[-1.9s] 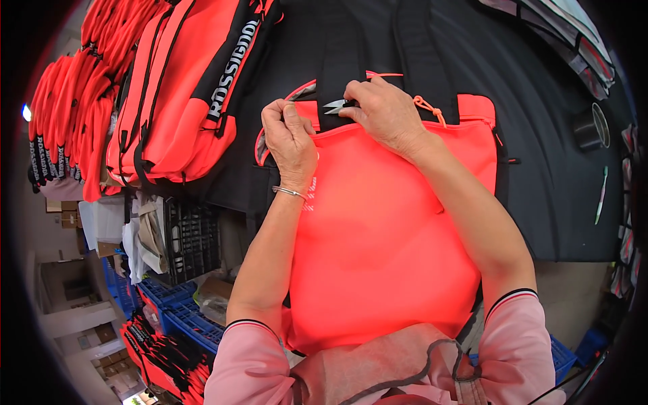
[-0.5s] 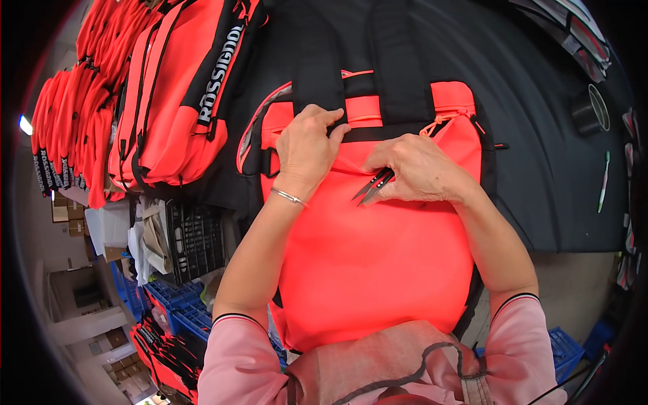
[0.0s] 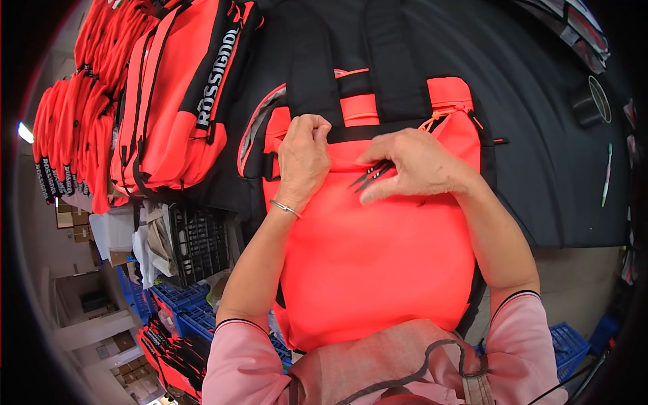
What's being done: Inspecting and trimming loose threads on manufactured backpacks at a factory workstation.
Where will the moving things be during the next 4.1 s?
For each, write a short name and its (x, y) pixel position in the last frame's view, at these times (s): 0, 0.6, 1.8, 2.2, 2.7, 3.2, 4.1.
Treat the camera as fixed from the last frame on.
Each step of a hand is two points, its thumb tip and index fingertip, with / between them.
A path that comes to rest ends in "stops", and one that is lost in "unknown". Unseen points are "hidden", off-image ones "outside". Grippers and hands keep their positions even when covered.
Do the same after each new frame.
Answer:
neon red backpack with black straps and HERO print: (373, 208) (372, 206) (365, 207) (364, 211) (367, 208) (353, 213) (340, 242)
black thread snips: (373, 175) (380, 100) (372, 127) (363, 188) (369, 129) (423, 69) (324, 155)
left hand: (325, 126)/(320, 128) (339, 134)/(330, 126) (346, 246)/(338, 252) (279, 138)/(256, 110) (266, 141)/(247, 105) (417, 248)/(428, 199) (283, 231)/(249, 208)
right hand: (366, 193)/(370, 164) (373, 105)/(391, 99) (356, 146)/(361, 119) (360, 204)/(350, 175) (358, 139)/(353, 130) (401, 70)/(394, 76) (303, 155)/(309, 156)

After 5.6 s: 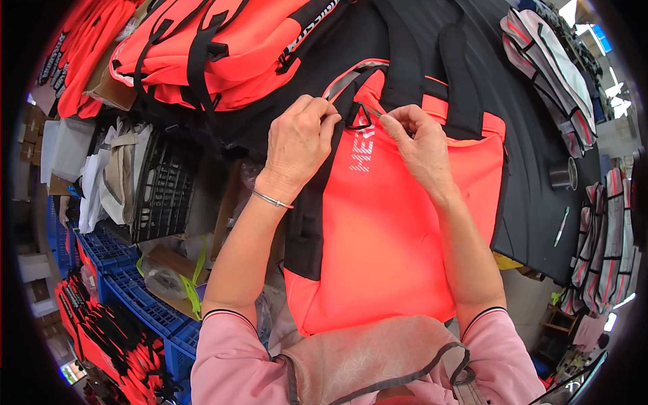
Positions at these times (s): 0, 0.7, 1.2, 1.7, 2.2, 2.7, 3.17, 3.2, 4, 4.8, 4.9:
neon red backpack with black straps and HERO print: (390, 202) (387, 199) (372, 212) (365, 228) (367, 231) (360, 237) (365, 225) (367, 224) (379, 212) (370, 227) (370, 229)
black thread snips: (403, 125) (352, 117) (352, 127) (308, 183) (320, 179) (319, 180) (371, 162) (375, 163) (354, 191) (321, 212) (323, 214)
left hand: (334, 119)/(332, 108) (319, 116)/(316, 115) (297, 241)/(283, 211) (318, 272)/(314, 243) (323, 265)/(314, 245) (320, 297)/(307, 248) (302, 251)/(271, 209) (299, 240)/(265, 200) (287, 181)/(298, 177) (317, 279)/(312, 262) (318, 279)/(313, 262)
right hand: (385, 117)/(390, 118) (352, 119)/(371, 115) (343, 133)/(360, 127) (300, 199)/(303, 161) (305, 198)/(312, 165) (306, 190)/(313, 166) (336, 171)/(340, 149) (343, 168)/(346, 148) (332, 190)/(336, 187) (306, 215)/(304, 190) (315, 224)/(319, 199)

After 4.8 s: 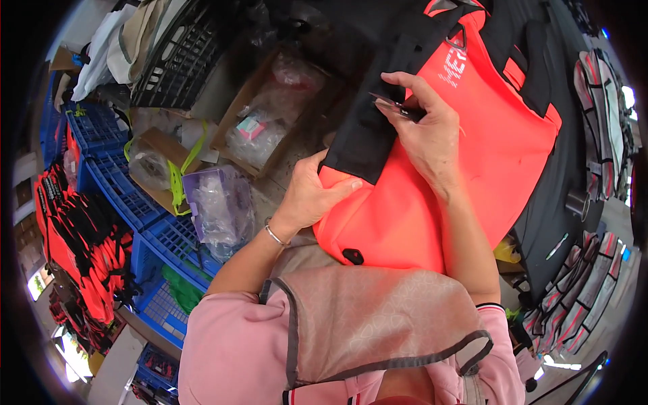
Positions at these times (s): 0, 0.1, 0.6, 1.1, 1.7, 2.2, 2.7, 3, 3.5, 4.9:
neon red backpack with black straps and HERO print: (435, 147) (435, 148) (445, 145) (464, 145) (460, 146) (506, 170) (506, 173) (498, 167) (503, 171) (495, 166)
black thread snips: (398, 107) (402, 109) (386, 157) (583, 133) (565, 81) (563, 161) (562, 200) (514, 185) (515, 235) (501, 228)
left hand: (357, 184)/(355, 164) (358, 184)/(356, 164) (351, 176)/(347, 163) (381, 77)/(393, 49) (525, 97)/(516, 81) unknown
right hand: (379, 105)/(388, 77) (390, 116)/(402, 93) (391, 164)/(402, 150) (580, 121)/(570, 124) (554, 73)/(552, 73) (558, 145)/(567, 131) (559, 187)/(551, 198) (505, 185)/(490, 190) (516, 236)/(516, 235) (498, 231)/(503, 228)

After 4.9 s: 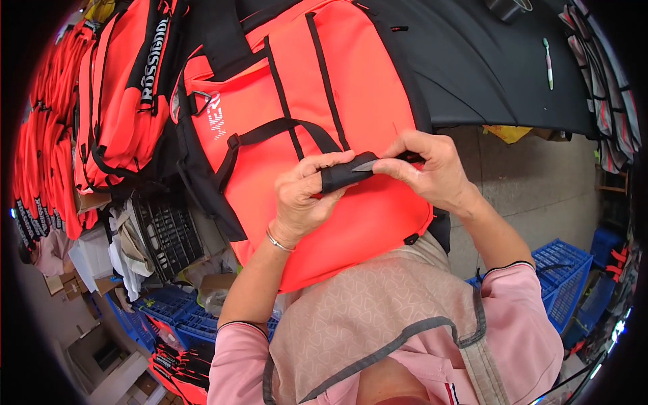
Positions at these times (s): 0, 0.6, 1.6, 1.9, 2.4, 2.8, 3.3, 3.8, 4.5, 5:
neon red backpack with black straps and HERO print: (302, 137) (305, 137) (311, 171) (308, 171) (309, 169) (303, 163) (298, 163) (298, 153) stops
black thread snips: (383, 163) (421, 131) (407, 191) (396, 187) (375, 187) (382, 187) (352, 161) (385, 183) (365, 197) (383, 184)
left hand: (348, 181)/(351, 165) (360, 246)/(362, 229) (350, 256)/(336, 247) (375, 264)/(362, 225) (322, 228)/(316, 224) (324, 222)/(297, 191) (343, 236)/(319, 238) (340, 213)/(334, 205) (340, 214)/(330, 215) (340, 216)/(325, 225)
right hand: (379, 170)/(388, 159) (412, 131)/(412, 118) (378, 206)/(389, 214) (364, 200)/(379, 212) (354, 193)/(369, 203) (346, 196)/(360, 202) (330, 172)/(349, 175) (377, 193)/(383, 174) (370, 203)/(379, 191) (375, 198)/(380, 185)

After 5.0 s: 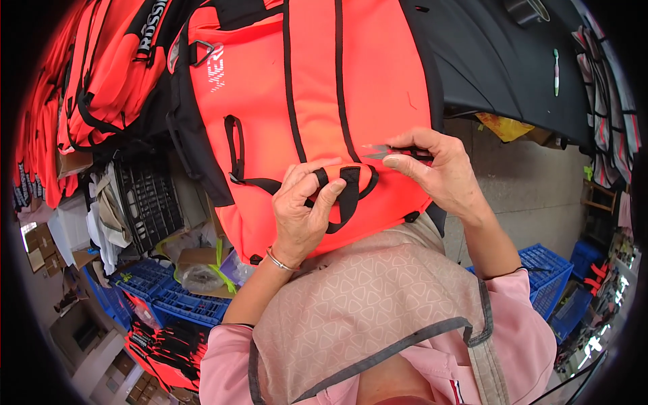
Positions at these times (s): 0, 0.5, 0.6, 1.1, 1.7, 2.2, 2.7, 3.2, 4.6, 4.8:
black thread snips: (395, 153) (360, 168) (358, 165) (408, 154) (356, 193) (399, 186) (366, 152) (384, 212) (368, 217) (375, 204)
left hand: (344, 183)/(325, 192) (347, 187)/(327, 194) (348, 189)/(326, 197) (350, 186)/(332, 189) (349, 191)/(330, 197) (338, 169)/(332, 171) (349, 191)/(343, 177) (347, 177)/(348, 176) (351, 166)/(349, 166) (345, 156)/(349, 163)
right hand: (385, 166)/(390, 154) (364, 170)/(360, 158) (365, 168)/(361, 158) (382, 156)/(385, 155) (372, 187)/(368, 170) (390, 182)/(378, 164) (342, 165)/(348, 169) (388, 192)/(366, 191) (366, 189)/(362, 180) (362, 187)/(359, 178)

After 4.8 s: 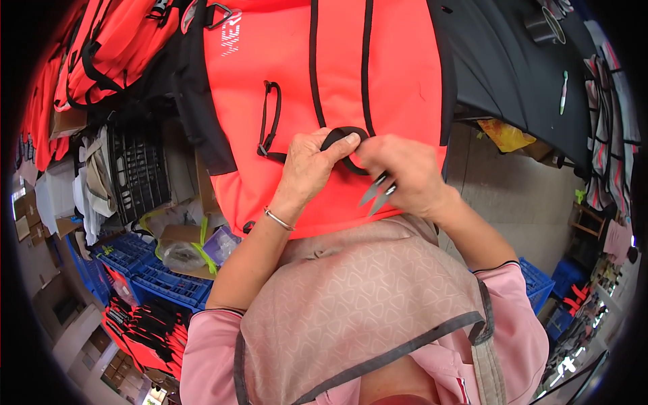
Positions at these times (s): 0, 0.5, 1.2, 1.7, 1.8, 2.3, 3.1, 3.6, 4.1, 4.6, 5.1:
neon red backpack with black straps and HERO print: (322, 86) (322, 86) (321, 84) (321, 86) (321, 86) (322, 84) (322, 87) (321, 86) (322, 90) (322, 92) (326, 100)
black thread snips: (381, 189) (379, 187) (385, 182) (365, 197) (363, 195) (361, 182) (415, 180) (370, 176) (367, 171) (410, 152) (419, 163)
left hand: (354, 138)/(355, 147) (355, 139)/(353, 145) (357, 135)/(351, 148) (354, 134)/(352, 144) (353, 133)/(353, 140) (350, 123)/(355, 129) (354, 130)/(353, 137) (355, 133)/(353, 140) (357, 143)/(356, 142) (356, 149)/(356, 154) (362, 187)/(364, 176)
right hand: (369, 171)/(369, 160) (383, 165)/(365, 153) (377, 162)/(369, 154) (361, 164)/(362, 159) (358, 164)/(364, 160) (359, 148)/(362, 144) (387, 179)/(394, 177) (370, 159)/(362, 149) (365, 173)/(363, 165) (389, 148)/(398, 145) (403, 158)/(404, 157)

